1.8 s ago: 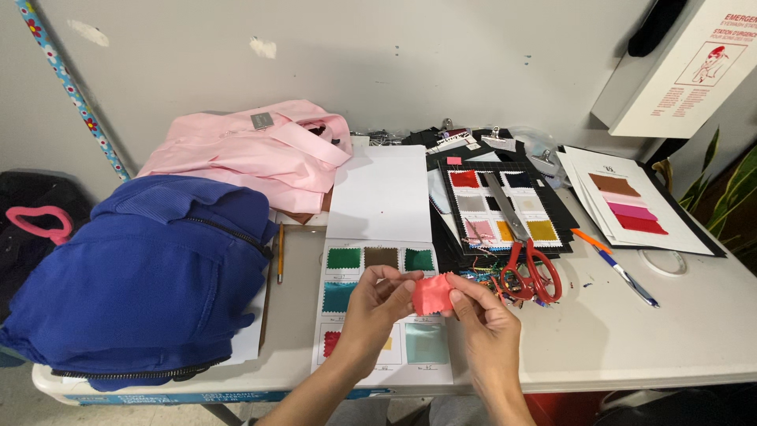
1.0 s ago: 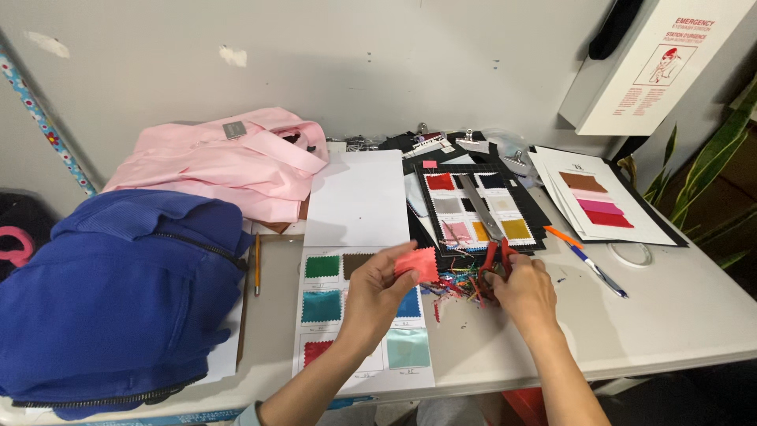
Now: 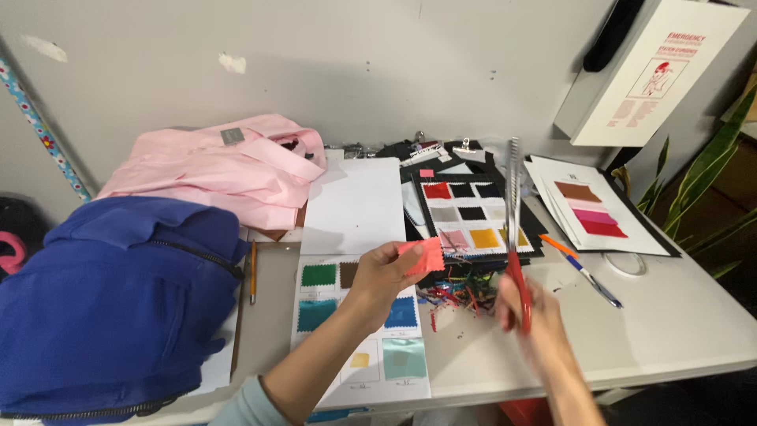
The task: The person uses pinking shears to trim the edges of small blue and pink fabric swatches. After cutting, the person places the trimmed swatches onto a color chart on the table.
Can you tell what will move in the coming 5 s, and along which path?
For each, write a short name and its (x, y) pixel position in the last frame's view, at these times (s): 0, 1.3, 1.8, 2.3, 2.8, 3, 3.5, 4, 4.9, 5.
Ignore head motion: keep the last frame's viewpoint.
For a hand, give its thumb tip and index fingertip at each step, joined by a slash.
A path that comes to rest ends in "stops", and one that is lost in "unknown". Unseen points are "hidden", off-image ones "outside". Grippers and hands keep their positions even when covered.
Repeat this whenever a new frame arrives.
coral pink fabric swatch: (422, 256) (465, 212) (462, 213) (464, 211) (465, 237) (466, 262) (462, 268) (464, 273) (469, 268) (469, 264)
red-handled pinking shears: (513, 243) (491, 296) (486, 299) (490, 300) (524, 265) (537, 231) (525, 227) stops
left hand: (420, 246)/(416, 263) (464, 201)/(458, 213) (470, 204)/(465, 208) (468, 206)/(464, 205) (464, 232)/(454, 225) (467, 256)/(461, 253) (454, 249)/(454, 258) (452, 271)/(452, 263) (470, 275)/(474, 254) (470, 271)/(476, 250)
right hand: (501, 281)/(498, 300) (510, 367)/(466, 322) (505, 369)/(461, 327) (508, 369)/(461, 327) (504, 312)/(483, 301) (489, 276)/(495, 261) (482, 274)/(482, 257) (480, 279)/(485, 261) stops

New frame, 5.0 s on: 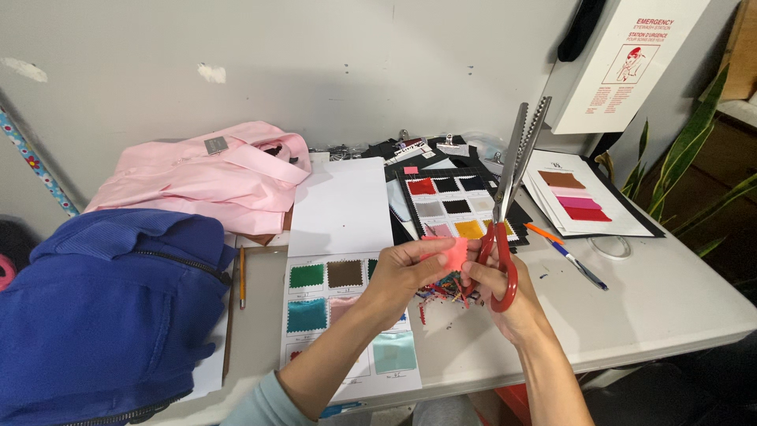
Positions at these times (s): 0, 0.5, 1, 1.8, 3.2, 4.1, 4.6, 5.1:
coral pink fabric swatch: (448, 253) (433, 218) (430, 201) (430, 210) (416, 272) (415, 269) (411, 245) (412, 205)
red-handled pinking shears: (499, 214) (485, 247) (465, 272) (468, 278) (464, 217) (466, 222) (467, 228) (448, 283)
left hand: (449, 259)/(454, 240) (440, 230)/(441, 206) (435, 210)/(437, 186) (435, 221)/(438, 194) (404, 254)/(421, 256) (398, 252)/(423, 252) (401, 236)/(414, 232) (397, 192)/(414, 194)
right hand: (461, 269)/(465, 248) (477, 302)/(459, 276) (456, 319)/(443, 302) (474, 341)/(442, 311) (430, 270)/(436, 252) (435, 276)/(435, 255) (462, 272)/(439, 263) (440, 348)/(428, 321)

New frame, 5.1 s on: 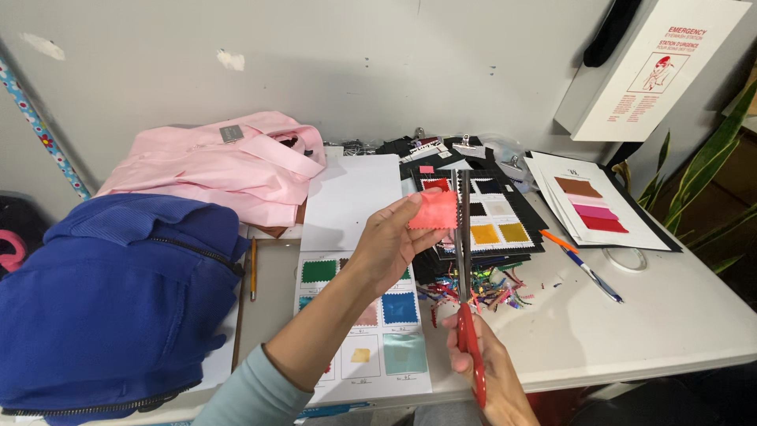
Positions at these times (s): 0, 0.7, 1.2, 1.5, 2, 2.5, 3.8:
coral pink fabric swatch: (434, 209) (437, 212) (438, 212) (437, 213) (438, 213) (437, 214) (412, 245)
red-handled pinking shears: (464, 291) (464, 287) (463, 286) (463, 287) (464, 287) (462, 287) (487, 233)
left hand: (420, 196)/(436, 198) (422, 198)/(442, 193) (423, 200)/(440, 195) (423, 199)/(441, 194) (422, 199)/(438, 195) (422, 200)/(438, 197) (394, 233)/(420, 227)
right hand: (454, 357)/(441, 328) (464, 347)/(438, 325) (461, 346)/(437, 325) (458, 347)/(438, 329) (449, 349)/(440, 330) (451, 356)/(442, 333) (449, 276)/(457, 269)

